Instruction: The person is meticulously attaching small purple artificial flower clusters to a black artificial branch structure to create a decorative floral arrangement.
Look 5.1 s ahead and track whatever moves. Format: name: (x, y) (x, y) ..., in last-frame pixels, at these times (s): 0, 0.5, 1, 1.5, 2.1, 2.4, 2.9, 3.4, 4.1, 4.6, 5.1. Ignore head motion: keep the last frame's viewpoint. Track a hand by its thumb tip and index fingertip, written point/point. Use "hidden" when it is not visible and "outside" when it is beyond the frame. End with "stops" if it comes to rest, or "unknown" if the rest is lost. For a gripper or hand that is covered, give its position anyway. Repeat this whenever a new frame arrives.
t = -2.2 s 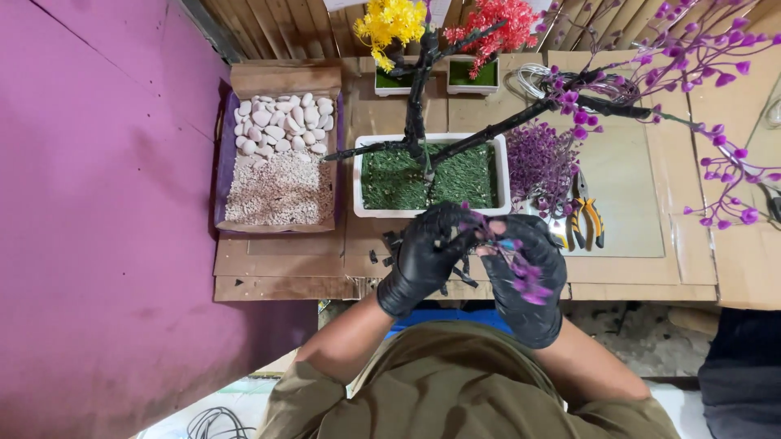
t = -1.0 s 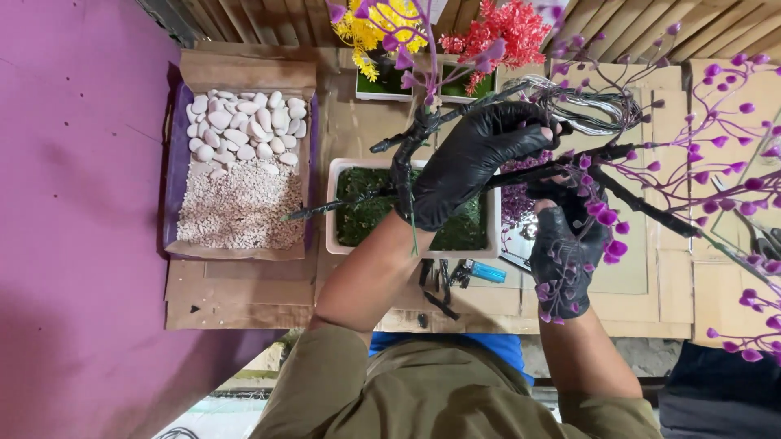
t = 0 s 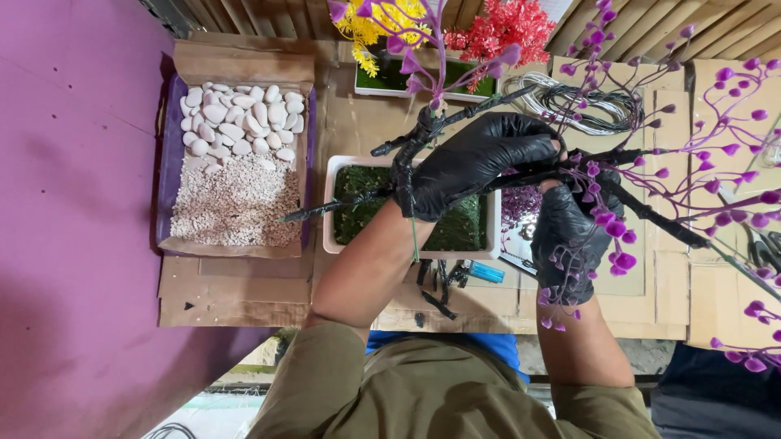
purple flower sprig: (589, 59) (595, 69) (596, 62) (587, 61) (583, 59) (591, 61) (583, 114) stops
purple flower sprig: hidden hidden hidden hidden hidden hidden hidden hidden hidden (604, 227) (627, 258)
left hand: (564, 139)/(567, 142) (556, 139)/(563, 142) (553, 139)/(567, 139) (549, 145)/(559, 141) (553, 146)/(562, 139) (556, 147)/(561, 140) (497, 210)/(496, 182) (436, 324)/(440, 311) (437, 318)/(444, 310) stops
right hand: (543, 171)/(577, 168) (546, 163)/(588, 161) (538, 153)/(589, 152) (535, 160)/(582, 156) (532, 153)/(584, 147) (552, 203)/(586, 185) (600, 297)/(610, 282) (560, 291)/(578, 269) (559, 190)/(566, 185) (599, 225)/(610, 223) (629, 276)/(641, 274)

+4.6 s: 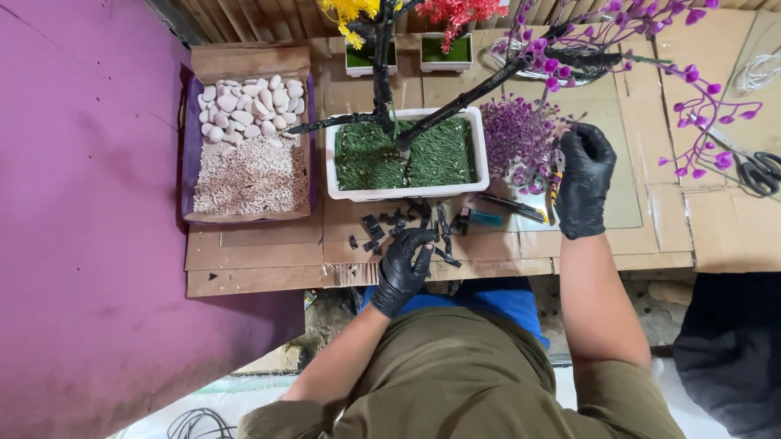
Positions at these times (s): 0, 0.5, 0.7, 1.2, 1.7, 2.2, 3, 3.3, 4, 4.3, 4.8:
purple flower sprig: (561, 127) (581, 141) (577, 144) (566, 132) (612, 110) (480, 207) (483, 192) (498, 165) (530, 126) (517, 117) (516, 109)
left hand: (429, 240)/(434, 232) (425, 237)/(433, 231) (476, 231)/(476, 210) (549, 155)/(529, 123) (541, 148)/(511, 102) (475, 208)/(470, 204) (462, 184)/(471, 168) (433, 140)/(445, 107) (466, 83)/(468, 72) stops
right hand: (557, 126)/(566, 122) (586, 157)/(596, 153) (574, 157)/(583, 153) (582, 139)/(585, 134) (612, 151)/(625, 146) (480, 225)/(487, 216) (457, 191)/(467, 172) (465, 151)/(484, 137) (488, 84)/(509, 81) (489, 83)/(511, 78) (477, 85)/(494, 79)

